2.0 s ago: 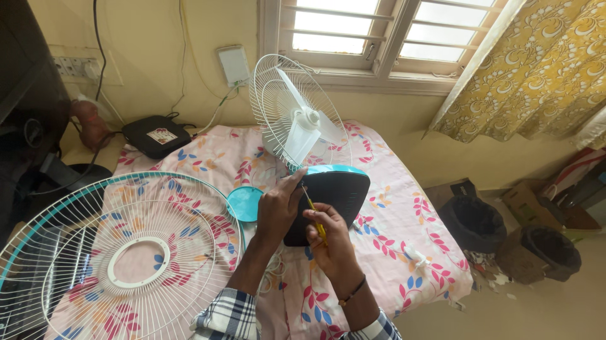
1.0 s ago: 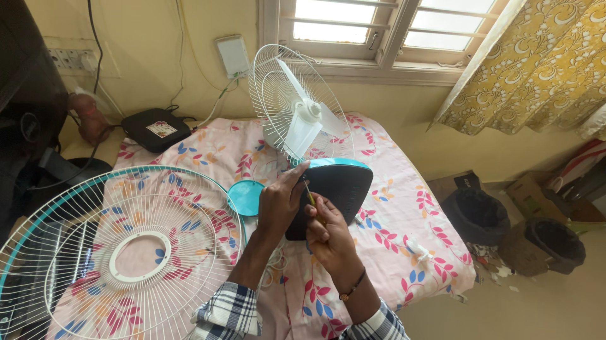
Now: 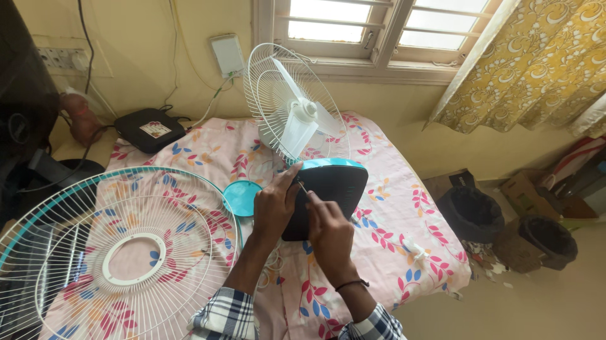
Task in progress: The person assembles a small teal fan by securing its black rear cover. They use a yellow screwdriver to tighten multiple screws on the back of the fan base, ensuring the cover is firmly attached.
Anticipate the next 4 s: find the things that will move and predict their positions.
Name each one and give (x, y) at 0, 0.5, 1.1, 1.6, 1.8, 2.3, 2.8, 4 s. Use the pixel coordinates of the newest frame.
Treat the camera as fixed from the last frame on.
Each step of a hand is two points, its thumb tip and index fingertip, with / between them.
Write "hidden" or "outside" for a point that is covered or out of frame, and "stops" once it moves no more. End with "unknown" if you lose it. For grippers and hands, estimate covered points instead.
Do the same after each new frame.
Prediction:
yellow screwdriver: (306, 194) (304, 196) (308, 202) (309, 217) (307, 203) (304, 191) (305, 199) (302, 189)
right hand: (311, 207)/(312, 192) (307, 201)/(305, 196) (320, 201)/(308, 200) (311, 208)/(306, 206) (309, 205)/(307, 204) (308, 207)/(308, 196) (317, 199)/(305, 198) (314, 219)/(308, 187)

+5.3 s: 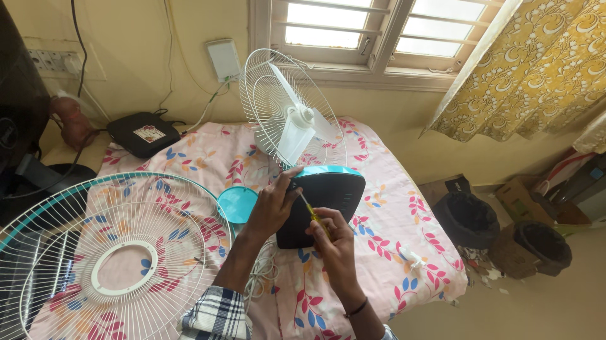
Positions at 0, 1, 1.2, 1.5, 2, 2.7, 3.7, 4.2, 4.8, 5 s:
teal table fan with black base cover: (314, 171) (314, 172) (314, 171) (314, 171) (315, 171) (316, 171) (315, 173) (309, 173) (296, 175) (298, 173)
yellow screwdriver: (315, 217) (300, 209) (299, 203) (305, 211) (300, 197) (302, 202) (343, 237) (353, 242) (372, 221) (374, 222)
left hand: (301, 189)/(299, 167) (297, 190)/(295, 170) (299, 189)/(296, 168) (300, 189)/(297, 168) (298, 189)/(299, 166) (302, 186)/(302, 167) (301, 189)/(295, 170) (291, 189)/(286, 171) (270, 188)/(263, 172) (278, 193)/(259, 172)
right hand: (313, 223)/(313, 212) (306, 222)/(303, 199) (306, 224)/(303, 199) (310, 218)/(305, 197) (304, 214)/(302, 200) (308, 207)/(298, 200) (346, 239)/(341, 234) (347, 245)/(348, 233) (368, 224)/(375, 219) (369, 222)/(374, 217)

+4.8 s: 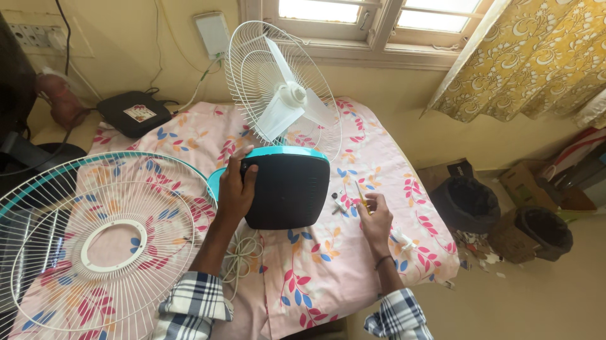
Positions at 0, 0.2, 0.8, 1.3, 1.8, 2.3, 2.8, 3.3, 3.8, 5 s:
small black rubber foot: (334, 195) (334, 195) (334, 195) (334, 195) (336, 192) (339, 196) (340, 201) (334, 210) (306, 213) (297, 206)
left hand: (256, 164)/(249, 147) (264, 169)/(244, 147) (270, 199)/(245, 182) (332, 241)/(336, 234) (313, 220)/(315, 210) (317, 220)/(318, 209) (340, 208)/(338, 198) (329, 211)/(333, 208) (300, 215)/(309, 212) (291, 208)/(297, 206)
right hand: (359, 203)/(366, 198) (361, 201)/(366, 197) (364, 202)/(365, 198) (353, 200)/(352, 192) (332, 194)/(335, 190) (339, 200)/(354, 185) (341, 206)/(369, 184) (351, 204)/(360, 189) (346, 191)/(346, 184) (320, 211)/(324, 205)

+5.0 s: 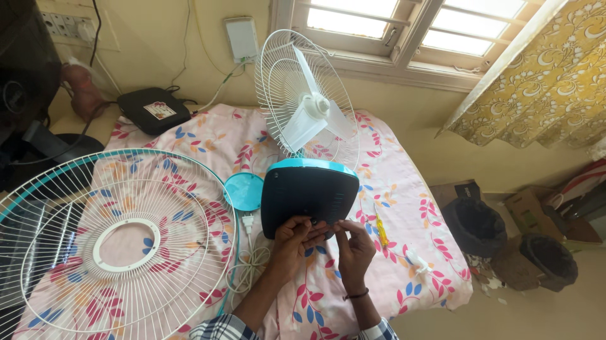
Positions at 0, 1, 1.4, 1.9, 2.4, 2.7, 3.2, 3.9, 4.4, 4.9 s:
small black rubber foot: (313, 222) (315, 223) (314, 222) (314, 223) (317, 223) (319, 223) (322, 225) (361, 217) (354, 217) (357, 193)
left hand: (306, 223)/(311, 221) (306, 224)/(312, 220) (307, 224)/(312, 220) (306, 225)/(312, 221) (311, 225)/(316, 221) (312, 227)/(316, 221) (318, 232)/(320, 223) (348, 196)/(357, 165) (341, 191)/(347, 167) (345, 191)/(343, 167)
right hand: (337, 228)/(340, 223) (316, 229)/(320, 226) (320, 230)/(321, 224) (322, 230)/(319, 225) (319, 227)/(320, 217) (319, 227)/(320, 219) (324, 228)/(326, 223) (360, 219)/(362, 216) (353, 221)/(354, 217) (355, 197)/(358, 191)

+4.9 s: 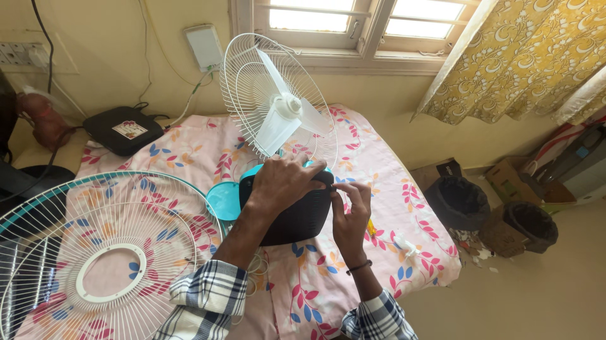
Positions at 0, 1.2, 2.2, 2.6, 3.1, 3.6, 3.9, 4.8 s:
yellow screwdriver: (371, 227) (371, 227) (371, 227) (366, 213) (364, 217) (346, 212) (338, 209) (333, 206)
small black rubber foot: (333, 188) hidden (324, 177) stops
right hand: (334, 193)/(336, 186) (326, 181)/(338, 161) (323, 192)/(333, 170) (360, 215)/(369, 202) (362, 219)/(367, 213) (347, 221)/(350, 208) (339, 215)/(339, 199) (333, 211)/(334, 196)

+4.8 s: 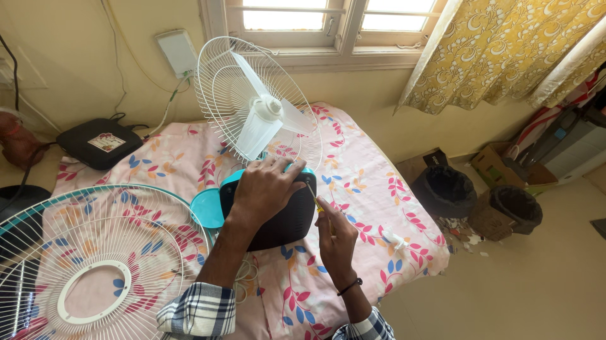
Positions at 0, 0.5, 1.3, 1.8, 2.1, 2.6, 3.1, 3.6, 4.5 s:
yellow screwdriver: (319, 208) (317, 207) (317, 199) (319, 202) (318, 210) (320, 215) (332, 210) (318, 196) (328, 215)
left hand: (303, 186)/(300, 162) (304, 187)/(320, 167) (301, 180)/(316, 167) (306, 185)/(316, 166) (306, 186)/(316, 165) (305, 188)/(314, 165) (306, 183)/(308, 164) (309, 184)/(311, 164) (306, 180)/(323, 160)

